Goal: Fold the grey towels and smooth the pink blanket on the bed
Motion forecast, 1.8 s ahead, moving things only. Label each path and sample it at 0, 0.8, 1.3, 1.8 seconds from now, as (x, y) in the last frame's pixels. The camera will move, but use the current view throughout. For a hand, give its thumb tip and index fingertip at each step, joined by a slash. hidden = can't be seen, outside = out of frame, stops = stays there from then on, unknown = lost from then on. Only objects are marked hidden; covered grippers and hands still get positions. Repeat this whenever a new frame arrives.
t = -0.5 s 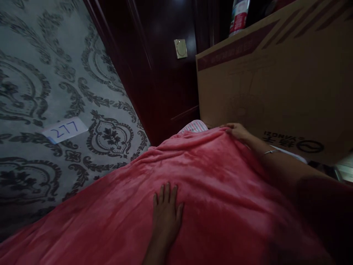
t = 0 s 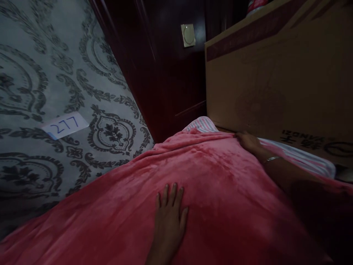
pink fleece blanket: (163, 202) (171, 199) (172, 198) (168, 197)
left hand: (183, 208)/(183, 189) (181, 201)/(181, 185) stops
right hand: (239, 140)/(234, 137) (286, 144)/(284, 144) (299, 151)/(300, 152) (249, 139)/(246, 138)

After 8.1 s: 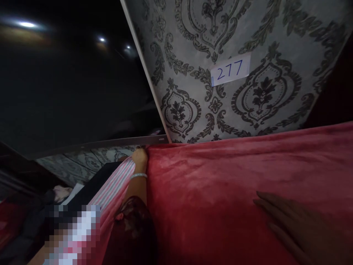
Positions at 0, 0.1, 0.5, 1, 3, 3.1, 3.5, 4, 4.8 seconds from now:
pink fleece blanket: (281, 202) (284, 203) (277, 202) (280, 212) outside outside (320, 251) (316, 239) (310, 236)
left hand: (142, 152)/(145, 153) (145, 153)/(147, 155) (146, 159)/(145, 157) (147, 180)/(144, 169) outside/(89, 246) (91, 260)/(93, 240) (120, 203)/(116, 200) (119, 196)/(120, 200) (116, 197)/(116, 197)
right hand: (274, 226)/(257, 201) (275, 226)/(256, 202) (274, 225)/(257, 203) (274, 223)/(256, 203) outside outside outside outside outside

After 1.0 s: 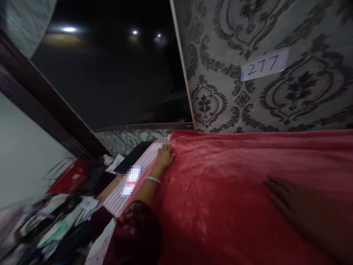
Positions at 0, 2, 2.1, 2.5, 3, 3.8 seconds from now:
pink fleece blanket: (287, 195) (322, 236) (324, 236) (315, 226) (318, 221) (314, 219)
left hand: (173, 154)/(171, 147) (140, 191)/(140, 183) (142, 189)/(141, 180) (155, 165)/(152, 164) (153, 162)/(154, 165) (152, 162)/(151, 162)
right hand: (275, 196)/(264, 184) outside/(337, 248) outside/(338, 248) outside/(347, 255) outside outside

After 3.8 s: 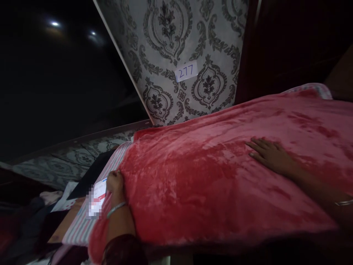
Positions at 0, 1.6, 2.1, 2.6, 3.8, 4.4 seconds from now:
pink fleece blanket: (232, 162) (225, 161) (227, 160) (228, 162) (224, 161) (221, 160)
left hand: (118, 171)/(118, 172) (122, 177)/(124, 170) (118, 174)/(120, 171) (115, 172)/(117, 171) (115, 171)/(115, 170) (117, 173)/(119, 171)

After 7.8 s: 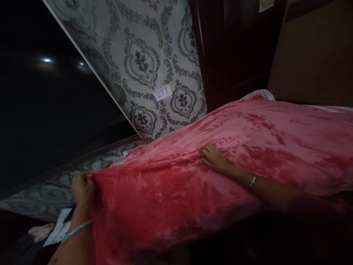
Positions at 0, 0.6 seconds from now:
right hand: (201, 158)/(199, 154) (206, 152)/(203, 154)

